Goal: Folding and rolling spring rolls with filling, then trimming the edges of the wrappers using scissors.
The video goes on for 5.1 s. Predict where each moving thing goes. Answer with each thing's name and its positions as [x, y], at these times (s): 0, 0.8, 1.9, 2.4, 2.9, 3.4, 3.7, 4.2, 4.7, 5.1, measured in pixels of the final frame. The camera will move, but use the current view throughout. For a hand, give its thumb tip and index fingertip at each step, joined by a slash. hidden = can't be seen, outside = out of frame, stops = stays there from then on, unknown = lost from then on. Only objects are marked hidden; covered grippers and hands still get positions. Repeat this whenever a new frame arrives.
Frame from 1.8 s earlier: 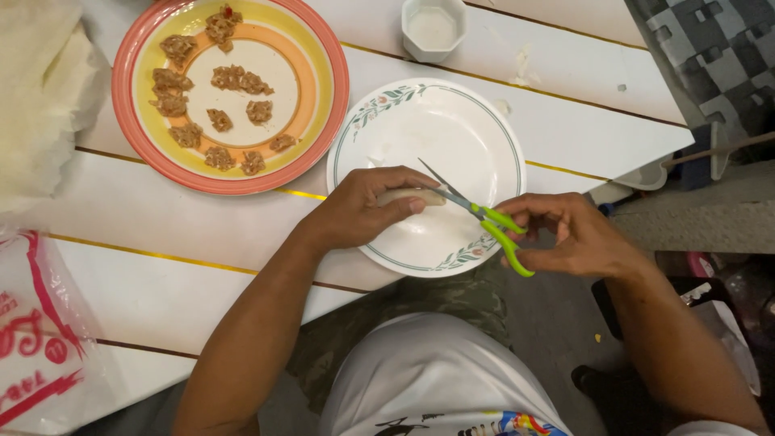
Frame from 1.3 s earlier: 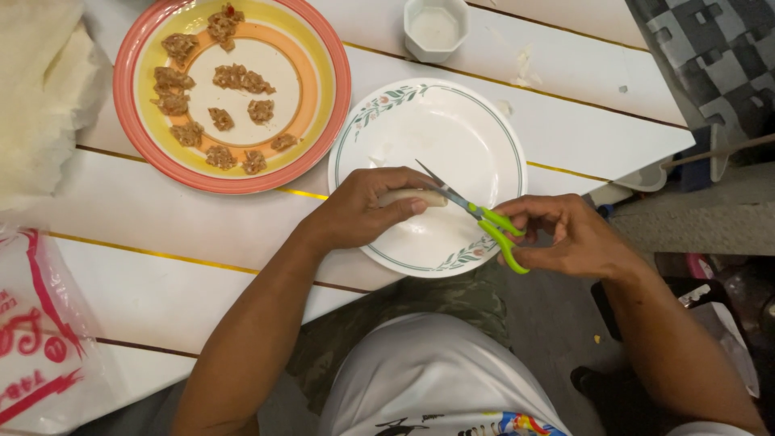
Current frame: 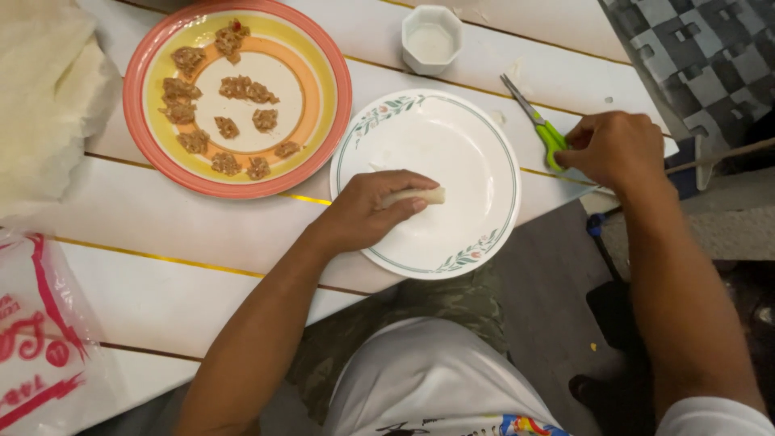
green-handled scissors: [544, 127] [531, 117] stops
spring roll: [412, 196] [413, 197] [418, 198] [437, 192] [427, 193] [423, 194] [423, 196] [306, 248] [273, 291] [298, 268]
left hand: [422, 202]/[436, 189] [422, 201]/[437, 189] [425, 205]/[433, 188] [434, 212]/[433, 164] [438, 213]/[441, 189] [434, 211]/[432, 195] [435, 218]/[430, 203] [325, 265]/[310, 252] [288, 303]/[284, 294] [312, 282]/[302, 264]
right hand: [556, 161]/[572, 147] [427, 210]/[430, 185] [433, 205]/[436, 183] [463, 194]/[456, 183] [443, 198]/[426, 191] [441, 194]/[447, 184] [434, 201]/[437, 191] [323, 251]/[318, 240] [294, 298]/[288, 284] [336, 279]/[330, 269]

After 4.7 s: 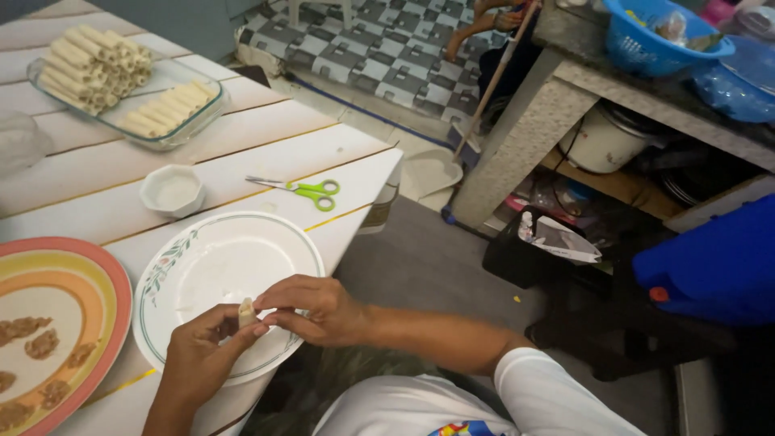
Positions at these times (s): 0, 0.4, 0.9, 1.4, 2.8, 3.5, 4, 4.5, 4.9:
spring roll: [247, 315] [272, 292] [413, 230] [412, 233] [412, 234] [413, 251] [416, 251] [411, 257] [415, 259]
left hand: [263, 327]/[259, 319] [286, 304]/[276, 288] [422, 252]/[420, 229] [421, 251]/[421, 231] [423, 253]/[422, 233] [422, 266]/[425, 255] [421, 270]/[425, 259] [419, 272]/[421, 264] [419, 278]/[423, 272]
right hand: [267, 319]/[261, 305] [309, 299]/[302, 289] [441, 230]/[435, 218] [436, 238]/[432, 226] [434, 244]/[436, 227] [427, 250]/[427, 242] [428, 256]/[438, 240] [422, 258]/[423, 253] [428, 271]/[437, 245]

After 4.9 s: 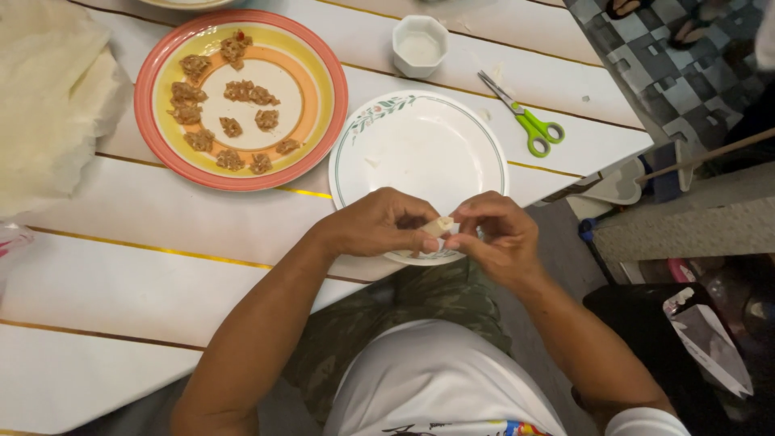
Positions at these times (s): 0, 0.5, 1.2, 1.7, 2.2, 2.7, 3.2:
spring roll: [434, 228] [430, 230] [430, 229] [429, 230] [426, 210] [429, 204] [432, 196]
left hand: [437, 246]/[442, 242] [433, 248]/[435, 249] [435, 247]/[436, 248] [428, 243]/[424, 238] [429, 217]/[433, 203] [421, 213]/[425, 197] [424, 213]/[426, 169]
right hand: [447, 240]/[457, 213] [441, 229]/[440, 227] [448, 231]/[447, 221] [436, 245]/[430, 216] [448, 214]/[449, 200] [440, 215]/[436, 198] [439, 208]/[439, 192]

